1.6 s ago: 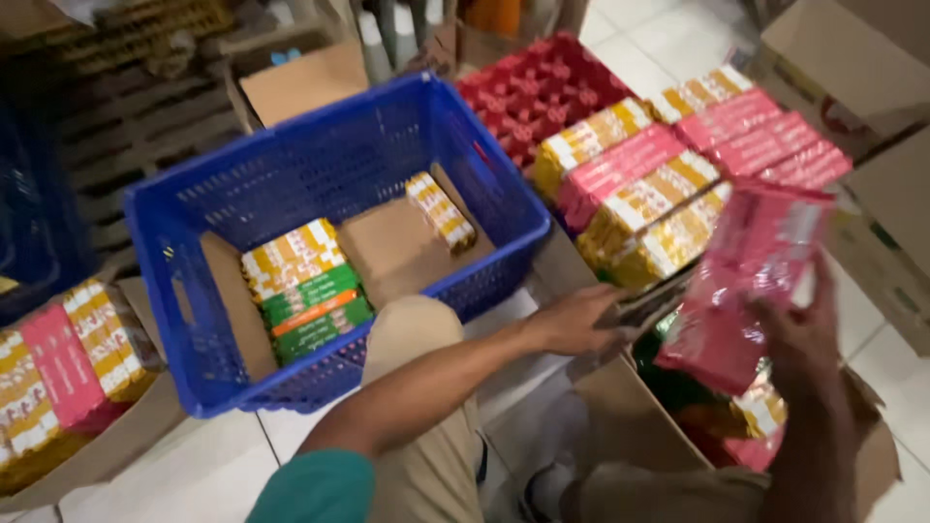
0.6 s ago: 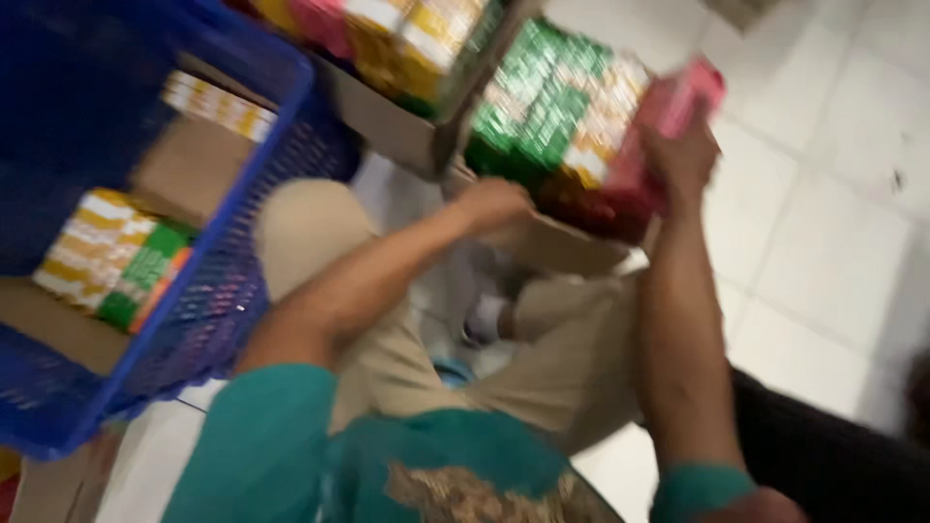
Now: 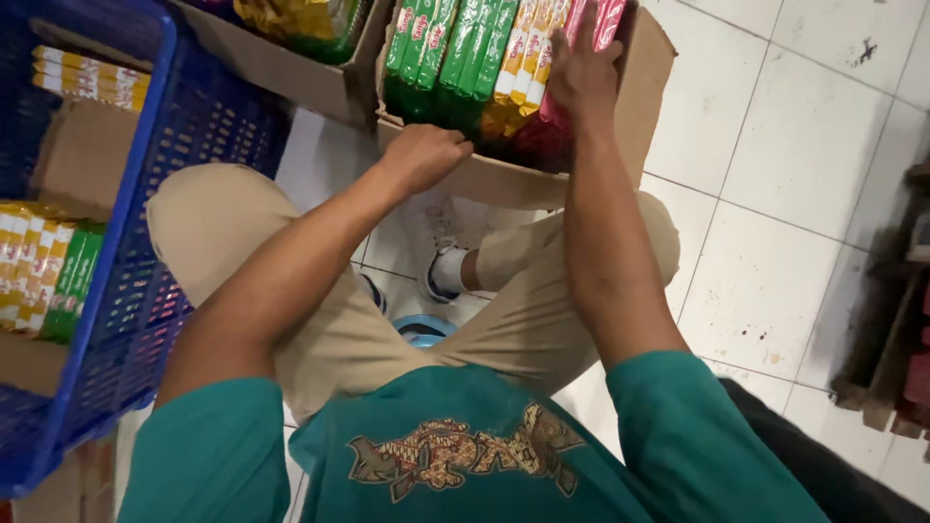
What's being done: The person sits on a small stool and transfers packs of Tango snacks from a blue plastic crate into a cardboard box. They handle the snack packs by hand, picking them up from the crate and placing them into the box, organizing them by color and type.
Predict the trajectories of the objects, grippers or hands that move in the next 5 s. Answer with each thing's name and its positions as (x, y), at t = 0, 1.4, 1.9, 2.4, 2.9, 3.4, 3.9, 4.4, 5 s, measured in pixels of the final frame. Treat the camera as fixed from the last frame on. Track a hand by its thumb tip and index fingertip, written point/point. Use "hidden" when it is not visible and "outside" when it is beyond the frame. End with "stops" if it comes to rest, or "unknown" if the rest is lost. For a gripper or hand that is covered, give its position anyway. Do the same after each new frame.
pink snack pack bundle: (586, 55) (595, 30) stops
yellow-white snack pack bundle: (90, 80) (90, 80) (90, 80) (90, 80) (107, 83) (98, 100) (100, 103) (112, 114) (97, 109)
left hand: (453, 163)/(457, 158) (80, 113)/(93, 113) (33, 75)/(44, 63) (170, 115)/(168, 114) (180, 94)/(152, 61) (135, 102)/(111, 99) (155, 125)/(121, 95) (162, 130)/(79, 108) (113, 98)/(84, 115)
right hand: (561, 29)/outside (159, 145)/(125, 98) (169, 135)/(175, 97) (199, 160)/(189, 122) (217, 165)/(200, 127) (206, 166)/(191, 131) (202, 164)/(189, 128) (174, 159)/(166, 131) (155, 154)/(162, 122)

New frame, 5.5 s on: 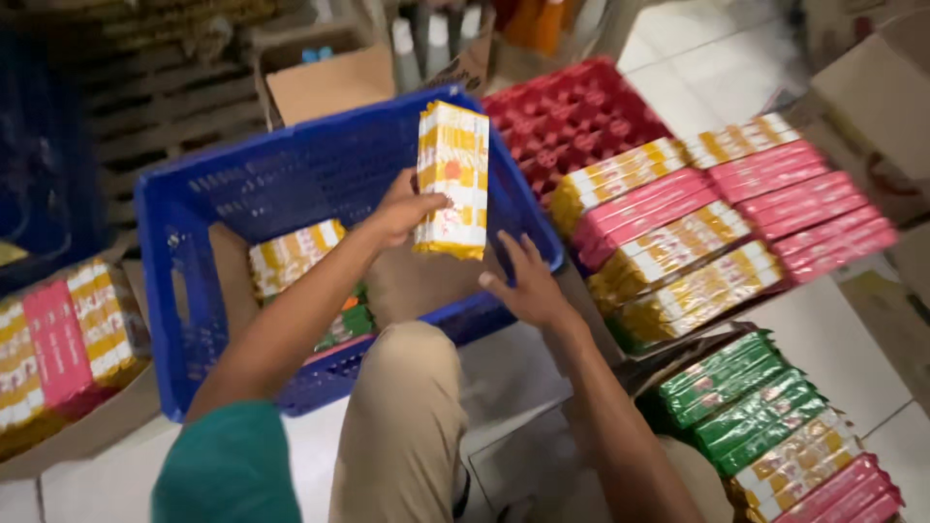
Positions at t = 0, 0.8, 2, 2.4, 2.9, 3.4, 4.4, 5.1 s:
yellow-white snack pack bundle: (452, 180) (804, 412) (757, 359) (759, 367) (746, 377) stops
pink snack pack bundle: (310, 322) (310, 322) (310, 322) (310, 322) (310, 322) (310, 322) (310, 322) (275, 317)
left hand: (457, 206)/(441, 179) (737, 430)/(743, 367) (611, 463)/(634, 415) (607, 466)/(629, 418) (605, 448)/(615, 419) (441, 296)/(433, 290) (387, 351)/(391, 346) (391, 333)/(388, 326)
right hand: (483, 286)/(498, 237) (789, 416)/(837, 366) (758, 328)/(802, 309) (758, 332)/(808, 321) (671, 274)/(739, 237) (444, 274)/(452, 246) (422, 309)/(430, 296) (410, 301)/(427, 289)

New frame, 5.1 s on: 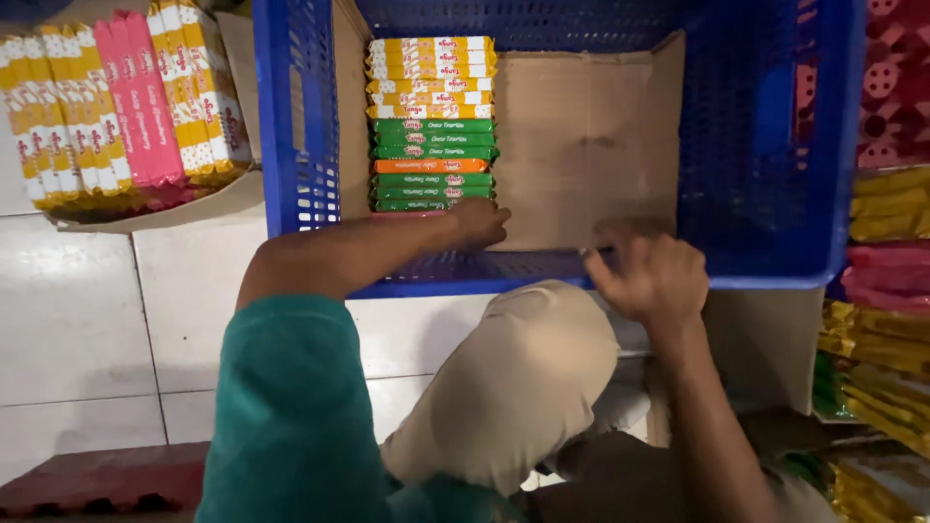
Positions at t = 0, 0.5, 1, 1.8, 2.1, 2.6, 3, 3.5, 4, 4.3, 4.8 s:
pink snack pack bundle: (414, 218) (432, 228) (426, 215) (877, 510) outside outside outside outside stops
left hand: (508, 233)/(505, 221) (427, 253)/(478, 204) (426, 255)/(463, 208) outside unknown
right hand: (584, 254)/(609, 244) (584, 260)/(599, 243) (577, 257)/(606, 247) outside outside outside outside outside outside outside (639, 333)/(652, 317)

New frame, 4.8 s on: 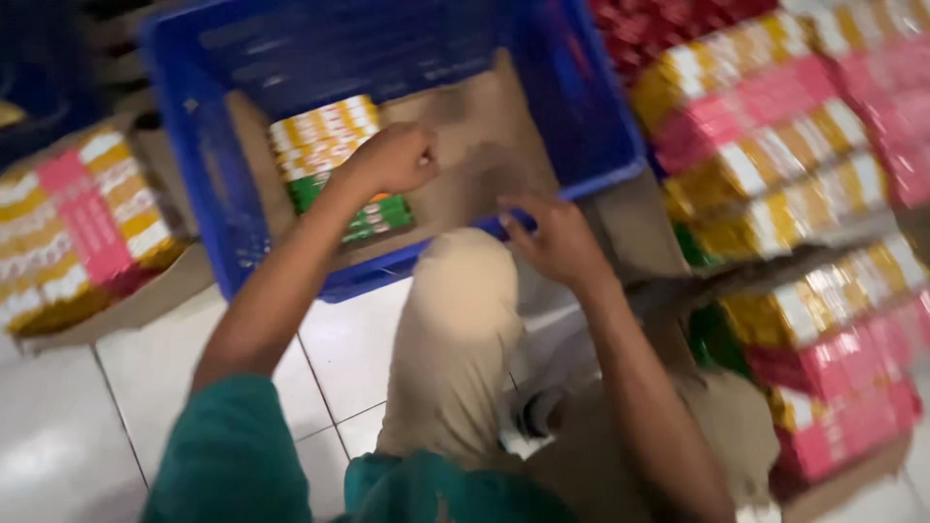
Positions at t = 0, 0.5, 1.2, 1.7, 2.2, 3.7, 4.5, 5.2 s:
green snack pack bundle: (371, 221) (360, 211) (352, 221) (373, 188) (476, 79) (910, 385) (891, 389) (891, 389)
left hand: (443, 171)/(434, 166) (364, 246)/(367, 204) (367, 239)/(377, 200) (392, 207)/(378, 169) (452, 123)/(436, 32) (648, 361)/(660, 331) (645, 359)/(673, 336) (404, 162)/(400, 155)
right hand: (505, 224)/(510, 209) (468, 196)/(484, 193) (462, 194)/(472, 185) (454, 193)/(477, 193) (499, 170)/(541, 103) outside (871, 319)/outside (481, 221)/(481, 220)

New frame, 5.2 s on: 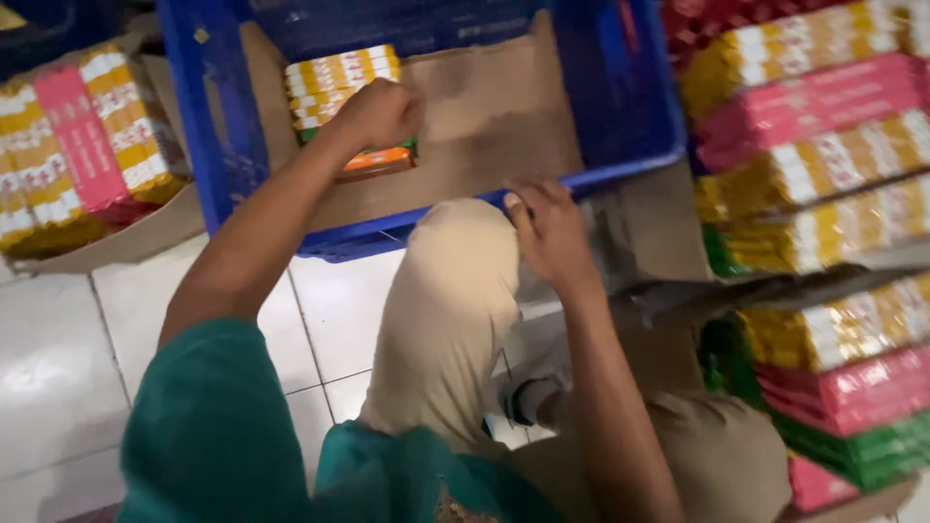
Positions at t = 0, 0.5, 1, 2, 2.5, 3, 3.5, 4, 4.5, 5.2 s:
orange snack pack: (375, 160) (365, 156) (355, 164) (839, 275) outside outside outside outside outside (877, 474)
left hand: (425, 125)/(422, 118) (382, 168)/(387, 149) (394, 153)/(403, 146) (775, 264)/(797, 158) (677, 368)/(697, 349) (651, 362)/(662, 351) (648, 365)/(662, 356) stops
right hand: (500, 200)/(499, 198) (491, 179)/(498, 174) (484, 172)/(493, 160) (805, 301)/(826, 252) outside outside outside outside outside (875, 470)/(873, 479)

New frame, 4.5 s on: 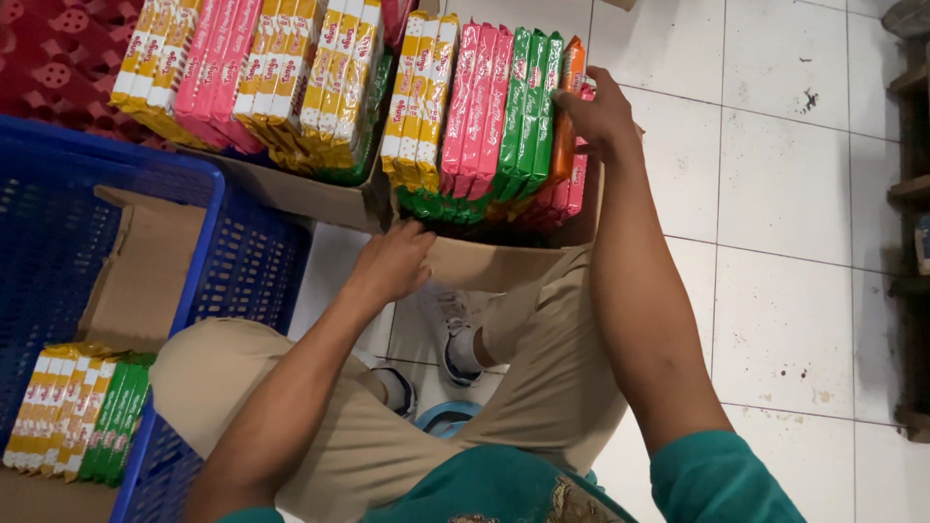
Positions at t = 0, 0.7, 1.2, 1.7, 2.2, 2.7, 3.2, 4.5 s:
orange snack pack: (567, 110) (564, 147) (572, 154) stops
green snack pack bundle: (115, 421) (115, 421) (115, 421) (115, 421) (130, 414) (144, 410) (1, 304) (659, 118)
left hand: (428, 274)/(425, 253) (419, 278)/(418, 257) (339, 262)/(329, 254) (137, 381)/(124, 372) (172, 413)/(119, 399) (173, 407)/(136, 391) (29, 338)/outside (433, 276)/(429, 251)
right hand: (561, 98)/(589, 72) (571, 141)/(580, 146) (353, 120)/(341, 115) (157, 334)/(156, 328) (147, 333)/(151, 308) (134, 335)/(145, 313) (84, 327)/(67, 245) (648, 106)/(718, 67)

